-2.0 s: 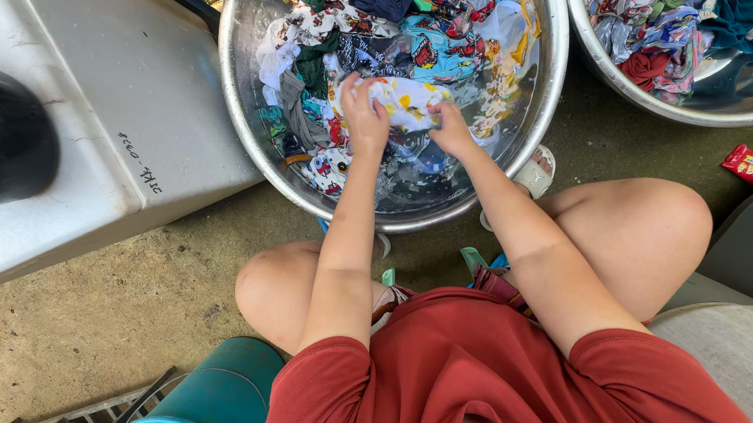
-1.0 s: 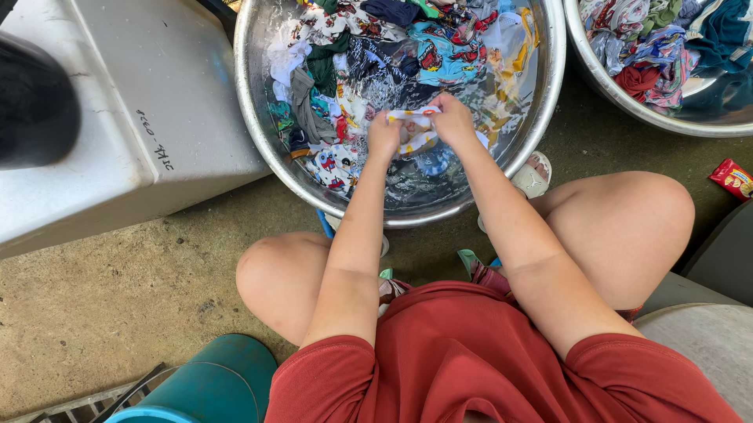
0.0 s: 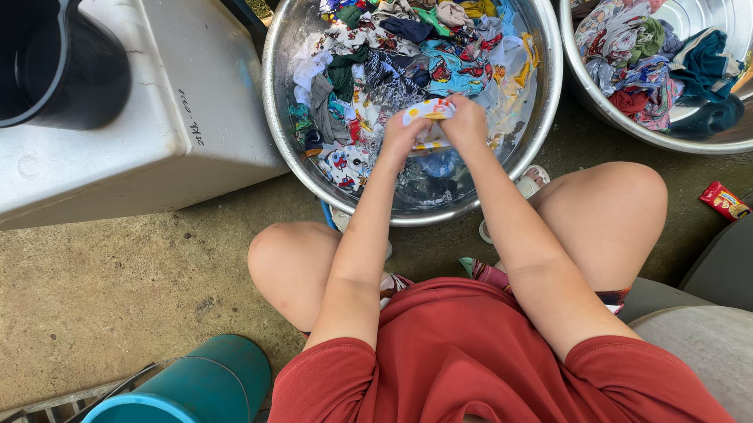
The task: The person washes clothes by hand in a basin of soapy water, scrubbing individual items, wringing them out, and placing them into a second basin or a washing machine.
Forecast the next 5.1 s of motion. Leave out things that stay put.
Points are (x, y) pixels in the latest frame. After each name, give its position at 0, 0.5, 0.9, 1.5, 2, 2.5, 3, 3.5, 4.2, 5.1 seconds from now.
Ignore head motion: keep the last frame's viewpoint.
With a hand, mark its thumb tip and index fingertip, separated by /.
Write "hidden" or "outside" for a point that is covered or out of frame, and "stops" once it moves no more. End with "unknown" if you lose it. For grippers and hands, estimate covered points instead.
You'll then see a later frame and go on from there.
white underwear with yellow and orange print: (428, 118) (434, 124) (423, 109) (440, 111) (438, 133) (424, 127) (428, 115) (414, 103) (414, 126) (433, 93)
left hand: (421, 118)/(422, 113) (430, 130)/(430, 128) (438, 113)/(443, 107) (387, 114)/(395, 110) (428, 147)/(416, 132) (407, 110)/(425, 110) (400, 114)/(402, 108) (423, 120)/(422, 89) (412, 160)/(420, 118) (423, 113)/(420, 102)
right hand: (441, 116)/(447, 104) (447, 116)/(450, 102) (436, 118)/(436, 123) (506, 81)/(500, 83) (449, 111)/(447, 107) (447, 118)/(451, 114) (467, 90)/(466, 92) (434, 127)/(442, 100) (432, 129)/(432, 106) (455, 89)/(448, 81)

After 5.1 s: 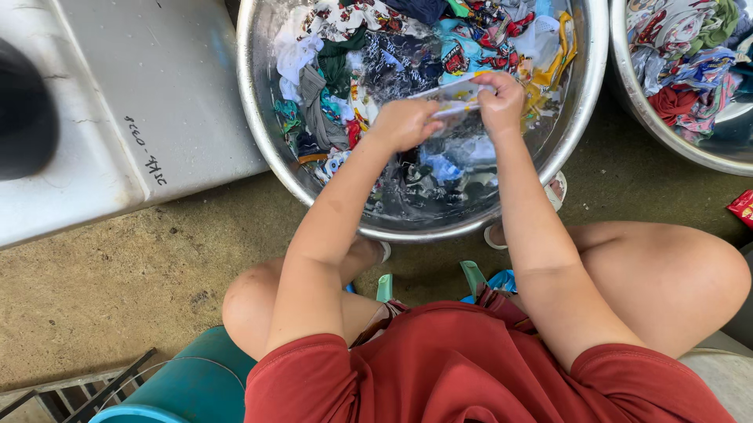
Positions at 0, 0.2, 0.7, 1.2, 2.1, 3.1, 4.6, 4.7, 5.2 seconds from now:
white underwear with yellow and orange print: (456, 99) (455, 72) (432, 124) (431, 148) (461, 155) (679, 52) (669, 85) stops
pale white underwear with multicolored spots: (473, 150) (473, 150) (473, 150) hidden hidden (503, 144) (427, 119) (407, 118) (363, 118)
left hand: (443, 126)/(440, 111) (432, 105)/(424, 93) (411, 167)/(424, 147) (450, 159)/(420, 109) (451, 138)/(453, 150) (493, 136)/(500, 130) (401, 89)/(397, 62) (388, 95)/(384, 69) (303, 110)/(299, 75)
right hand: (482, 91)/(474, 81) (464, 104)/(468, 86) (456, 168)/(447, 148) (430, 145)/(428, 139) (467, 125)/(469, 131) (697, 46)/(715, 36) (478, 139)/(483, 118) (460, 138)/(470, 101) (429, 122)/(425, 106)

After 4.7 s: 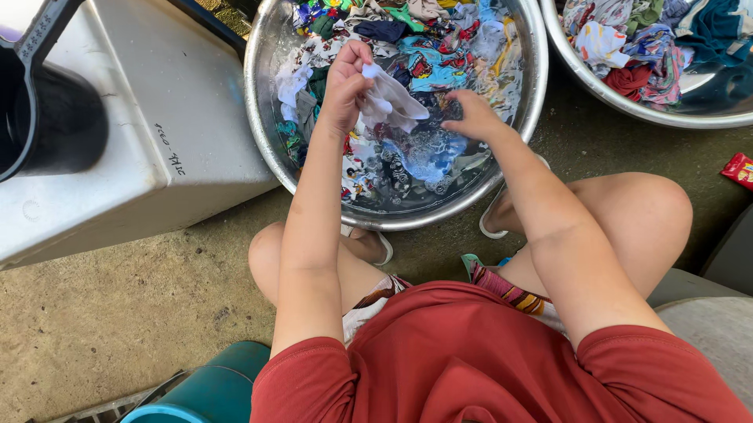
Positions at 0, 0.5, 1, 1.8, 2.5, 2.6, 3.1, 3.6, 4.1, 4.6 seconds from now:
pale white underwear with multicolored spots: (389, 99) (358, 117) (396, 123) (393, 146) (393, 107) (391, 108) (405, 107) (431, 123) (427, 110) (421, 115)
left hand: (372, 81)/(366, 62) (309, 107)/(304, 82) (369, 127)/(391, 125) (411, 188)/(404, 158) (412, 130)/(402, 122) (409, 128)/(399, 119) (404, 117)/(412, 115) (415, 127)/(407, 123) (425, 109)/(420, 108) (399, 85)/(406, 90)
right hand: (443, 126)/(447, 95) (416, 118)/(411, 107) (367, 124)/(380, 132) (437, 169)/(445, 161) (420, 88)/(417, 96) (416, 89)/(418, 101) (414, 115)/(419, 96) (470, 95)/(476, 95) (437, 106)/(446, 84) (452, 125)/(461, 113)

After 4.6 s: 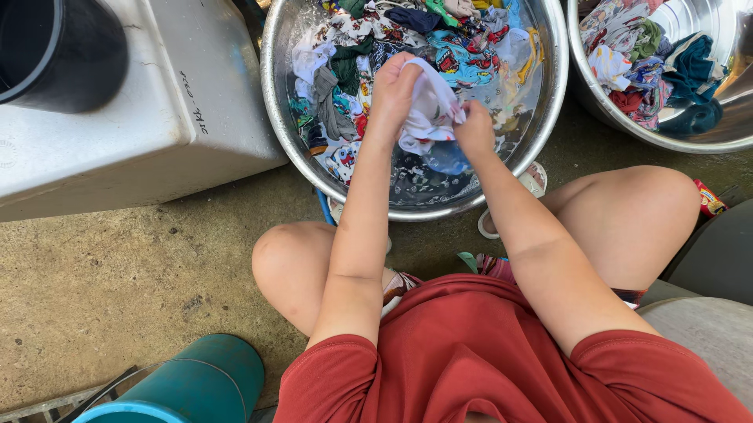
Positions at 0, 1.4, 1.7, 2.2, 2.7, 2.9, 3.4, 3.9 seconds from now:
pale white underwear with multicolored spots: (428, 106) (442, 118) (422, 116) (419, 116) (439, 105) (443, 101) (436, 95) (419, 134)
left hand: (418, 69)/(424, 76) (429, 131)/(427, 126) (429, 98)/(444, 95) (381, 98)/(370, 95) (412, 121)/(406, 113) (385, 111)/(383, 100) (399, 91)/(398, 62) (408, 161)/(406, 146)
right hand: (451, 121)/(462, 111) (463, 88)/(462, 85) (451, 105)/(452, 105) (459, 115)/(452, 95) (464, 116)/(463, 62) (463, 117)/(494, 63) (473, 76)/(483, 51) (425, 149)/(420, 128)

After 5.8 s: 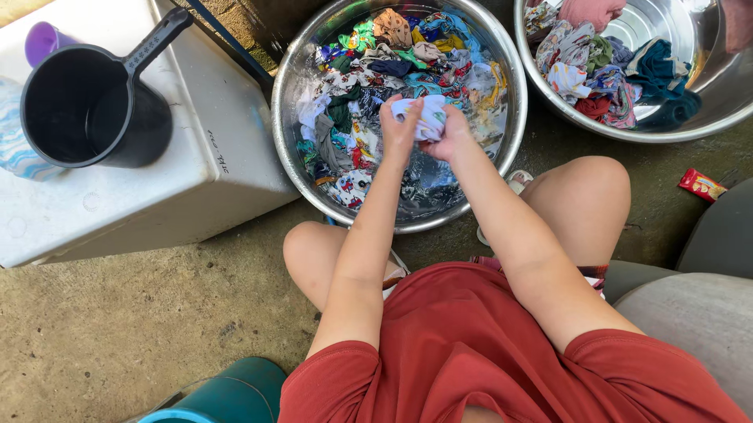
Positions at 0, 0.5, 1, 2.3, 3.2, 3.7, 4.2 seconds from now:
pale white underwear with multicolored spots: (422, 116) (402, 111) (441, 22) (510, 19) hidden hidden hidden
left hand: (424, 104)/(401, 97) (390, 88)/(401, 100) (432, 32)/(444, 42) (461, 45)/(463, 60) (437, 56)/(437, 61) (403, 91)/(400, 85) (406, 151)/(409, 131)
right hand: (438, 105)/(423, 105) (408, 87)/(417, 96) (430, 32)/(441, 38) (516, 24)/(520, 35) unknown

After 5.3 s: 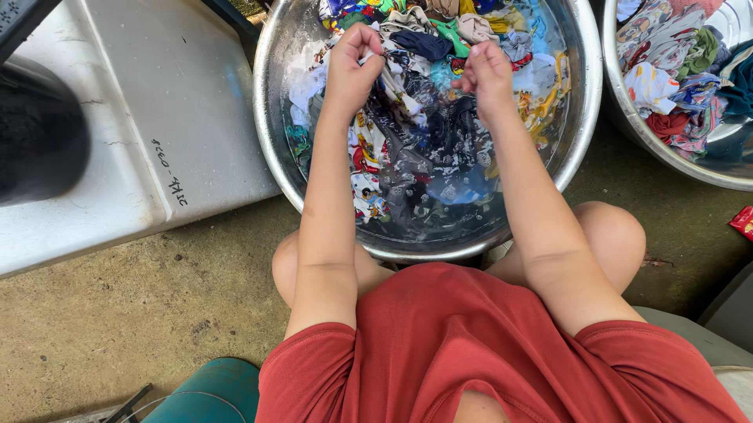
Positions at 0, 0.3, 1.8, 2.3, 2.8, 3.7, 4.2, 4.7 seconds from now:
off-white garment with dark cartoon print: (398, 89) (407, 85) (449, 80) (448, 92) (447, 62) (434, 73) (453, 55) (468, 84)
left hand: (382, 59)/(378, 52) (399, 52)/(387, 44) (438, 98)/(426, 75) (431, 81)/(429, 79) (440, 79)/(441, 75) (435, 73)/(439, 73) (395, 47)/(401, 46) (479, 24)/(466, 41)
right hand: (472, 53)/(469, 64) (425, 107)/(430, 77) (473, 74)/(484, 47) (466, 75)/(472, 66) (470, 52)/(483, 31) (448, 76)/(453, 69) (535, 29)/(527, 29) (491, 78)/(499, 43)

